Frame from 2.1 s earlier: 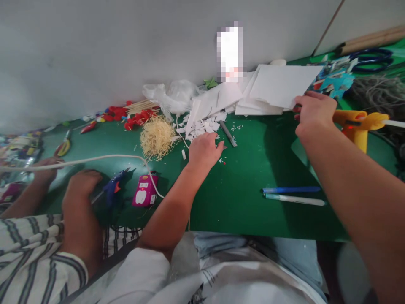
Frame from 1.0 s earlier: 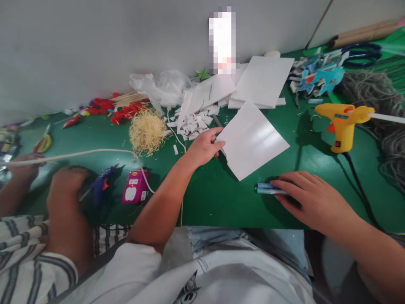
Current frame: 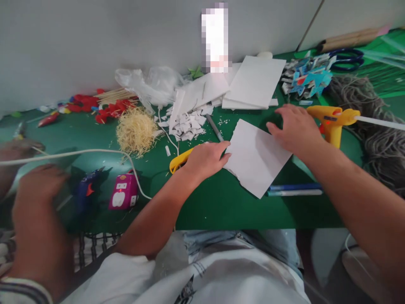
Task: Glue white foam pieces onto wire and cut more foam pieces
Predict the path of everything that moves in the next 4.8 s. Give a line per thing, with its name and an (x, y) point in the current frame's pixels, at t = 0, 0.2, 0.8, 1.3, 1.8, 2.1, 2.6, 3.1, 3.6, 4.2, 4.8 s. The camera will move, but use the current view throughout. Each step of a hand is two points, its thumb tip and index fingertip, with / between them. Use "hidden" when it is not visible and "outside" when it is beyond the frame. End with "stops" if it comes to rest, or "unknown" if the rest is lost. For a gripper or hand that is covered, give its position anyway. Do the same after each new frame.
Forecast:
white foam sheet with a ragged edge: (258, 157) (258, 157) (258, 157) (258, 157) (259, 157) (259, 160) (250, 154) stops
narrow white foam strip: (272, 102) (269, 107) (262, 118) (268, 118) (268, 120) (266, 124) (264, 124) (264, 124) (264, 124) (264, 125) (263, 145)
yellow utility knife: (184, 158) (184, 158) (184, 158) (184, 158) (184, 158) (184, 158) (184, 158) (202, 152) (200, 154) (271, 158) (242, 147)
left hand: (226, 155)/(226, 146) (227, 157)/(229, 150) (226, 156)/(226, 146) (234, 164)/(231, 138) (238, 162)/(231, 140) (242, 174)/(234, 148) (234, 169)/(230, 149) (189, 160)/(187, 154) (190, 159)/(185, 147) (248, 165)/(255, 146) (226, 144)/(226, 140)
right hand: (268, 125)/(272, 115) (267, 111)/(272, 98) (274, 127)/(271, 120) (278, 127)/(275, 114) (276, 129)/(270, 123) (277, 132)/(271, 126) (268, 147)/(272, 142) (264, 150)/(267, 137) (267, 157)/(266, 140) (269, 145)/(267, 136) (285, 142)/(271, 131)

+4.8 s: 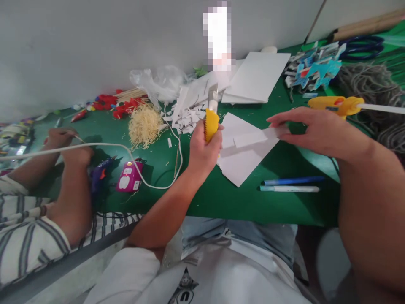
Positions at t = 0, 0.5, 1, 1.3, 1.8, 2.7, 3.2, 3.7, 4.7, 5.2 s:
narrow white foam strip: (258, 137) (253, 141) (258, 149) (260, 150) (259, 152) (255, 151) (264, 99) stops
yellow utility knife: (211, 122) (233, 144) (243, 153) (242, 153) (245, 157) (228, 135) (227, 133) (240, 145) (257, 145) (254, 151)
left hand: (217, 133)/(218, 129) (236, 154)/(230, 153) (245, 166)/(237, 160) (238, 162)/(235, 158) (245, 168)/(239, 163) (238, 143)/(227, 148) (235, 143)/(229, 138) (237, 155)/(242, 137) (248, 161)/(258, 145) (248, 162)/(257, 145)
right hand: (278, 132)/(266, 123) (278, 142)/(257, 135) (280, 141)/(260, 134) (277, 137)/(263, 132) (281, 139)/(264, 137) (280, 141)/(271, 136) (274, 122)/(275, 114) (265, 141)/(273, 137) (271, 131)/(277, 136) unknown

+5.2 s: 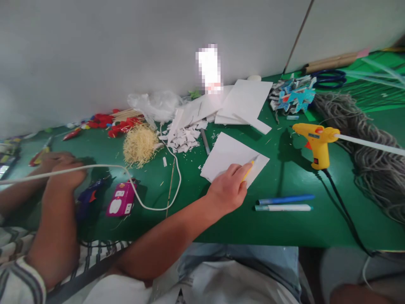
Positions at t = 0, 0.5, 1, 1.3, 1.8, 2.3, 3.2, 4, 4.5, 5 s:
yellow utility knife: (247, 171) (247, 171) (245, 170) (247, 168) (252, 162) (252, 161) (258, 156) hidden hidden hidden
left hand: (243, 181)/(250, 164) (242, 181)/(250, 164) (240, 179)/(249, 162) (241, 178)/(250, 162) (244, 179)/(251, 164) (240, 179)/(249, 162) (241, 177)/(252, 160) (243, 177)/(251, 157) stops

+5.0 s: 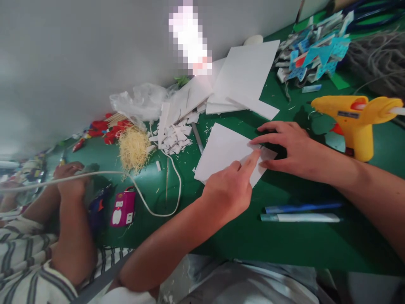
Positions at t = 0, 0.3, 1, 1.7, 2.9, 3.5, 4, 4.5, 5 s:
yellow utility knife: hidden hidden hidden hidden (259, 159) (256, 159) (255, 157) (252, 162) (243, 170)
left hand: (241, 179)/(254, 151) (240, 179)/(254, 150) (243, 179)/(255, 150) (241, 181)/(254, 152) (237, 185)/(252, 155) (234, 189)/(249, 158) (235, 187)/(248, 159) (230, 192)/(245, 163) (224, 202)/(238, 173)
right hand: (261, 160)/(248, 146) (260, 159)/(248, 145) (257, 156)/(247, 145) (258, 155)/(247, 146) (258, 157)/(247, 147) (257, 157)/(247, 147) (255, 165)/(239, 147) stops

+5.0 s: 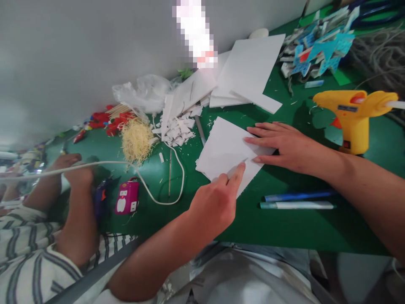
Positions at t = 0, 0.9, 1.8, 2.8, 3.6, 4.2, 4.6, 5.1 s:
white foam sheet with a ragged edge: (233, 154) (233, 154) (233, 154) (233, 154) (236, 157) (230, 136) (230, 148) (236, 154)
yellow utility knife: (244, 162) (229, 182) (217, 196) (188, 190) (177, 168) stops
left hand: (225, 191)/(239, 164) (208, 213)/(225, 184) (194, 231)/(214, 202) (185, 210)/(191, 185) (210, 160)/(203, 146) (207, 154)/(192, 132) (206, 152)/(201, 143) (219, 155)/(219, 149)
right hand: (253, 158)/(239, 141) (253, 159)/(239, 141) (252, 159)/(239, 142) (255, 153)/(245, 137) (262, 148)/(270, 147) (268, 131)/(275, 115) (252, 142)/(257, 144) (260, 135)/(260, 138)

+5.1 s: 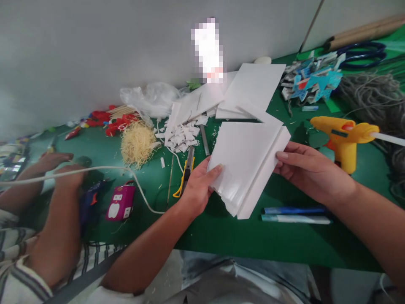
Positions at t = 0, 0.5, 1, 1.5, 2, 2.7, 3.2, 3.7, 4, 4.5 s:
white foam sheet with a ragged edge: (247, 165) (249, 158) (246, 155) (248, 157) (242, 157) (242, 171) (238, 164) stops
yellow utility knife: (185, 175) (185, 175) (185, 175) (185, 175) (185, 175) (185, 175) (190, 170) (256, 164) (259, 162) (261, 160)
left hand: (229, 165)/(225, 159) (234, 167)/(223, 164) (234, 168)/(224, 167) (235, 168)/(224, 169) (225, 166)/(216, 161) (207, 171)/(205, 159) (183, 179)/(184, 167) (241, 182)/(249, 161) (242, 183)/(250, 160) (245, 183)/(252, 161)
right hand: (271, 151)/(268, 152) (270, 158)/(256, 155) (264, 171)/(258, 172) (268, 174)/(258, 174) (274, 149)/(267, 143) (267, 163)/(267, 149) (261, 166)/(263, 150) (263, 165)/(269, 160) stops

